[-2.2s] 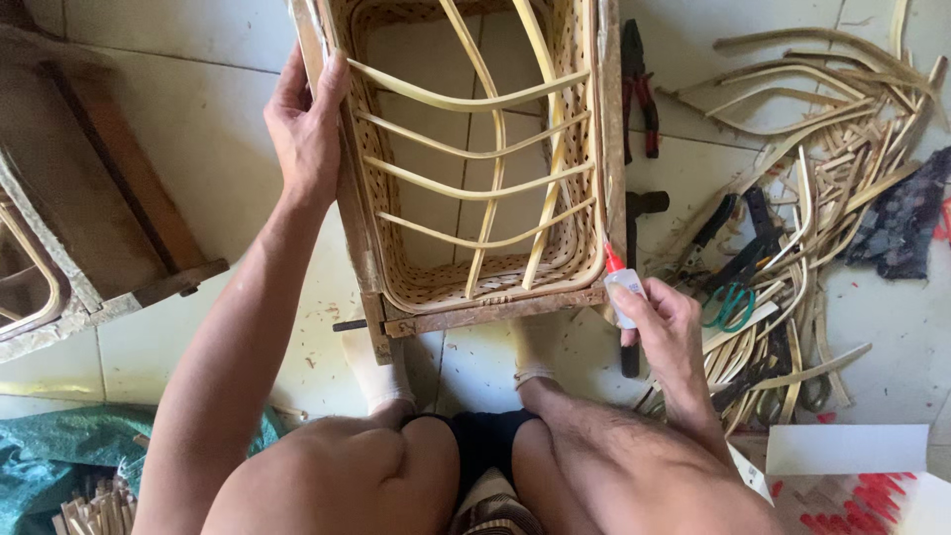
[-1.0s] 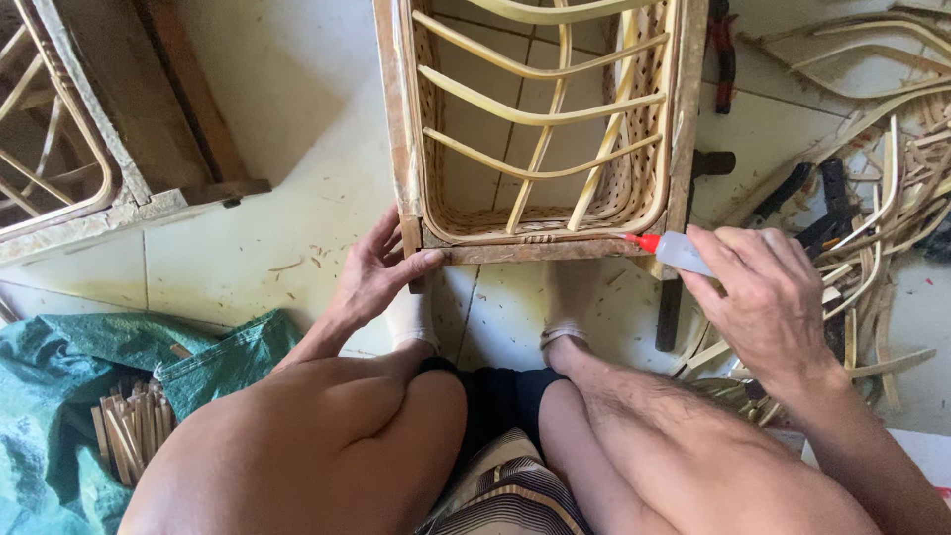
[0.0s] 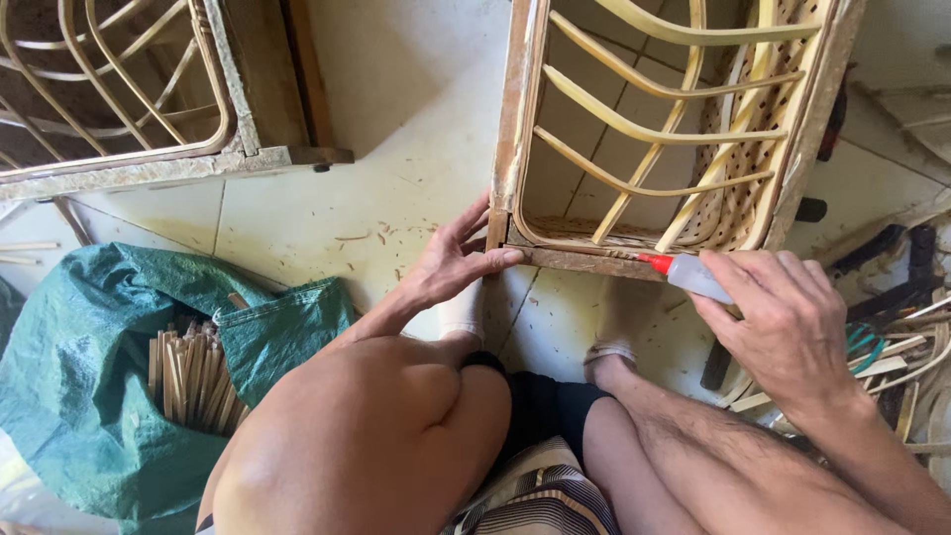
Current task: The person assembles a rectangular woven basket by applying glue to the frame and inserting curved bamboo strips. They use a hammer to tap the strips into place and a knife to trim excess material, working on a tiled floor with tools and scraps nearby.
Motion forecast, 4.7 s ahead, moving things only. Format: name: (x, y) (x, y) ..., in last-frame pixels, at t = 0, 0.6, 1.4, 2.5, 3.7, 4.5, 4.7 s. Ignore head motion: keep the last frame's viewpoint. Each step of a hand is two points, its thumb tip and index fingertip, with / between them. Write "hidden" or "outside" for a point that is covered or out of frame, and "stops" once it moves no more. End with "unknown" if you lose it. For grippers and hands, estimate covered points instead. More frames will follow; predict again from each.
glue bottle with red nozzle: (689, 273) (652, 266) (621, 266) (542, 142) outside outside outside
left hand: (514, 259)/(494, 185) (516, 260)/(500, 179) (517, 261)/(501, 177) (509, 229)/(503, 186) (516, 237)/(506, 194) stops
right hand: (702, 300)/(710, 258) (663, 290)/(666, 250) (626, 289)/(632, 247) (566, 124)/(545, 108) outside outside outside

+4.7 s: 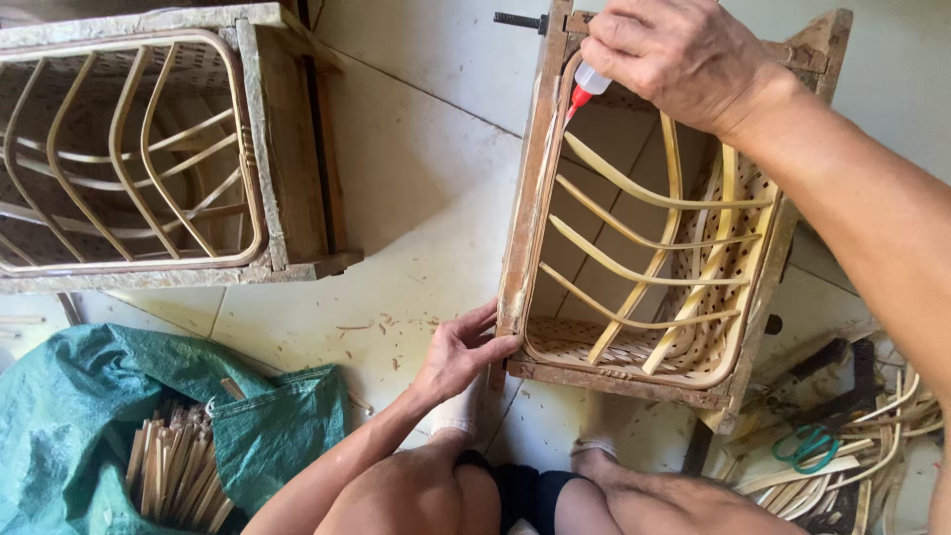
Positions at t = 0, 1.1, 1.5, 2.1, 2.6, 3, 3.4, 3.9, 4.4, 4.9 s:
glue bottle with red nozzle: (590, 80) (733, 65) (710, 69) (730, 63) (779, 66) (832, 158) (786, 202) (799, 177) (776, 284) (754, 294)
left hand: (512, 343)/(506, 297) (507, 336)/(498, 289) (508, 336)/(498, 288) (507, 335)/(495, 290) (506, 335)/(496, 291) (501, 328)/(488, 289) stops
right hand: (617, 46)/(601, 40) (722, 88)/(742, 50) (718, 90)/(735, 60) (750, 77)/(760, 60) (795, 88)/(809, 57) (830, 171)/(816, 165) (802, 200)/(775, 215) (803, 186)/(781, 198) (788, 275)/(764, 279) (761, 299)/(744, 309)

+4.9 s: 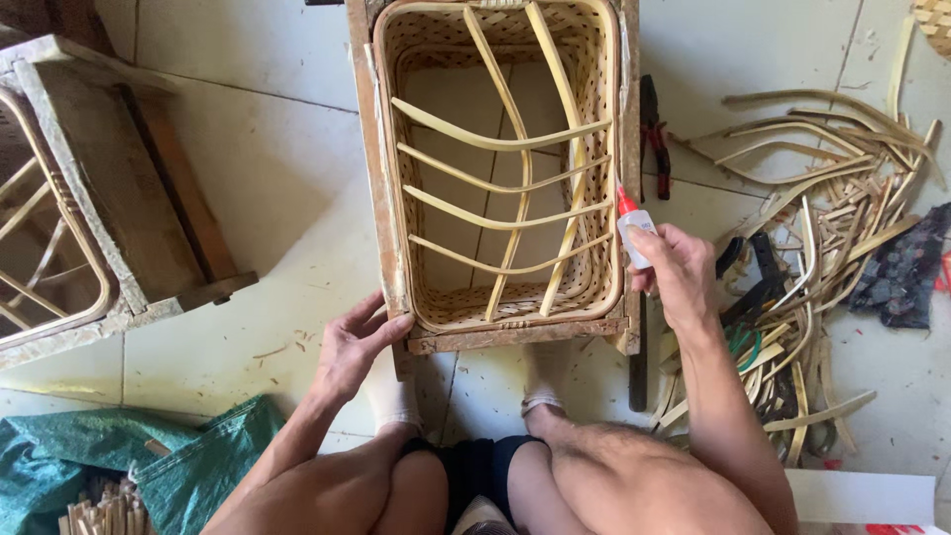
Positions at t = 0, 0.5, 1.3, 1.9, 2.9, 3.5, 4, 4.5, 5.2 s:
glue bottle with red nozzle: (635, 232) (637, 276) (638, 340) (621, 330) (549, 333) (513, 273) (416, 232) (416, 129) (639, 103)
left hand: (404, 322)/(394, 286) (405, 322)/(395, 287) (401, 316)/(391, 279) (404, 318)/(392, 276) (411, 333)/(394, 270) (406, 325)/(399, 273) (404, 313)/(399, 276) (403, 311)/(399, 274) (369, 298)/(366, 271)
right hand: (639, 234)/(633, 248) (643, 279)/(634, 292) (636, 359)/(650, 320) (631, 348)/(630, 310) (562, 353)/(557, 316) (535, 285)/(517, 253) (436, 214)/(411, 205) (424, 115)/(410, 99) (613, 139)/(619, 117)

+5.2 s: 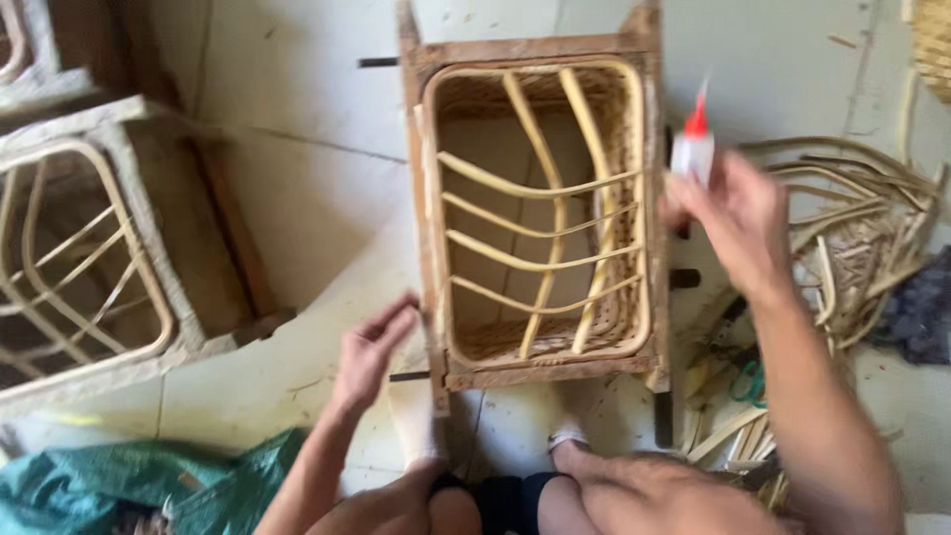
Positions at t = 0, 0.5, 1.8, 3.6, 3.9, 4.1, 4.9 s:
glue bottle with red nozzle: (692, 150) (680, 193) (458, 82) hidden hidden hidden (712, 107)
woven basket in brown wooden frame: (538, 215) (538, 215) (538, 215) (538, 215) (576, 194) (538, 203) (531, 208)
left hand: (417, 320)/(413, 294) (432, 263)/(422, 231) (433, 249)/(425, 223) (418, 298)/(412, 261) (436, 336)/(431, 296) (429, 339)/(418, 312) (434, 382)/(413, 323)
right hand: (667, 182)/(671, 161) (682, 203)/(671, 216) (490, 57)/(474, 52) unknown

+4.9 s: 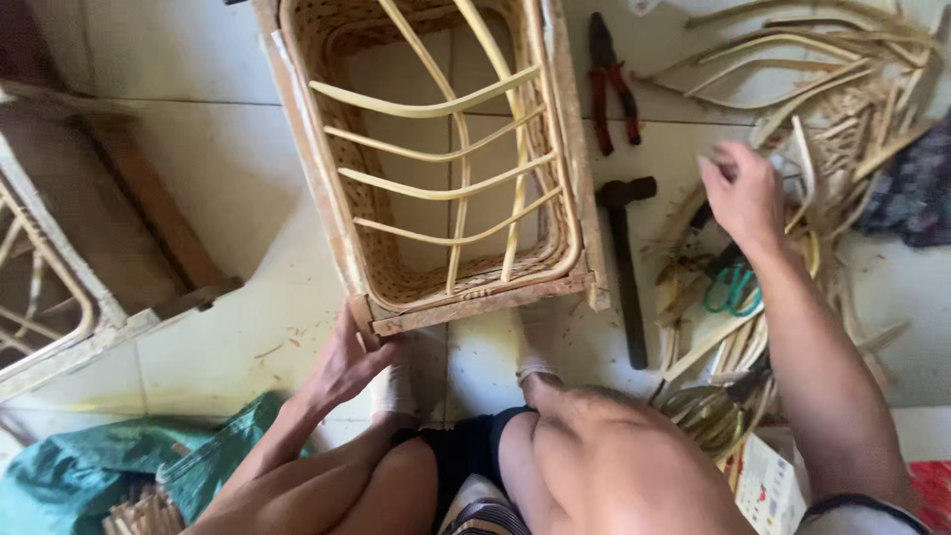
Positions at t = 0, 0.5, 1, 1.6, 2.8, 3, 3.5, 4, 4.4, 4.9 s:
woven basket in brown wooden frame: (434, 149) (434, 149) (434, 149) (434, 149) (434, 149) (434, 149) (483, 161) (474, 135) outside (433, 138)
red-handled pliers: (609, 83) (646, 125) (346, 320) (333, 298) (381, 293) (511, 243) (716, 191) (715, 199) stops
left hand: (397, 350)/(372, 296) (405, 334)/(380, 273) (390, 288)/(371, 250) (385, 282)/(367, 248) (401, 288)/(383, 254) (337, 265)/(341, 238) (305, 47)/(353, 77) outside outside (412, 325)/(401, 311)
right hand: (693, 166)/(706, 149) (683, 128)/(688, 133) (512, 302)/(517, 278) (481, 289)/(491, 282) (479, 302)/(495, 290) (558, 262)/(559, 244) (703, 204)/(738, 203) outside (684, 144)/(685, 125) (563, 296)/(561, 285)

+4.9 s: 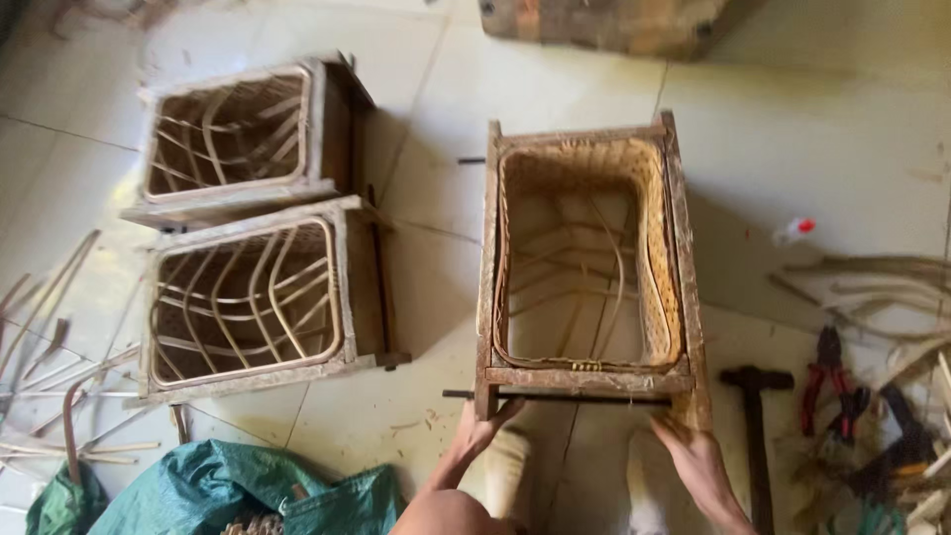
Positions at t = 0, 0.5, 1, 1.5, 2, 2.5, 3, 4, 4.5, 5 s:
woven basket in brown wooden frame: (585, 260) (607, 269) (607, 269) (592, 278) (572, 276) (573, 269) (600, 277) (600, 277) (600, 277) (609, 280)
dark-bladed knife: hidden hidden (882, 507) (833, 488) (721, 398) (723, 409) (661, 388) (566, 410) (591, 323) (486, 265)
left hand: (522, 408)/(510, 396) (459, 453)/(478, 439) (634, 438)/(633, 359) (620, 411)/(615, 375) (618, 389)/(643, 348) (622, 387)/(644, 348) (478, 346)/(471, 321) (520, 365)/(486, 324) (524, 364)/(485, 322) (522, 350)/(473, 314)
right hand: (663, 426)/(660, 418) (718, 479)/(730, 461) (824, 509)/(866, 524) (832, 530)/(835, 475) (763, 439)/(747, 400) (772, 455)/(730, 403) (694, 449)/(666, 396) (587, 455)/(568, 407) (630, 339)/(597, 318) (504, 286)/(509, 273)

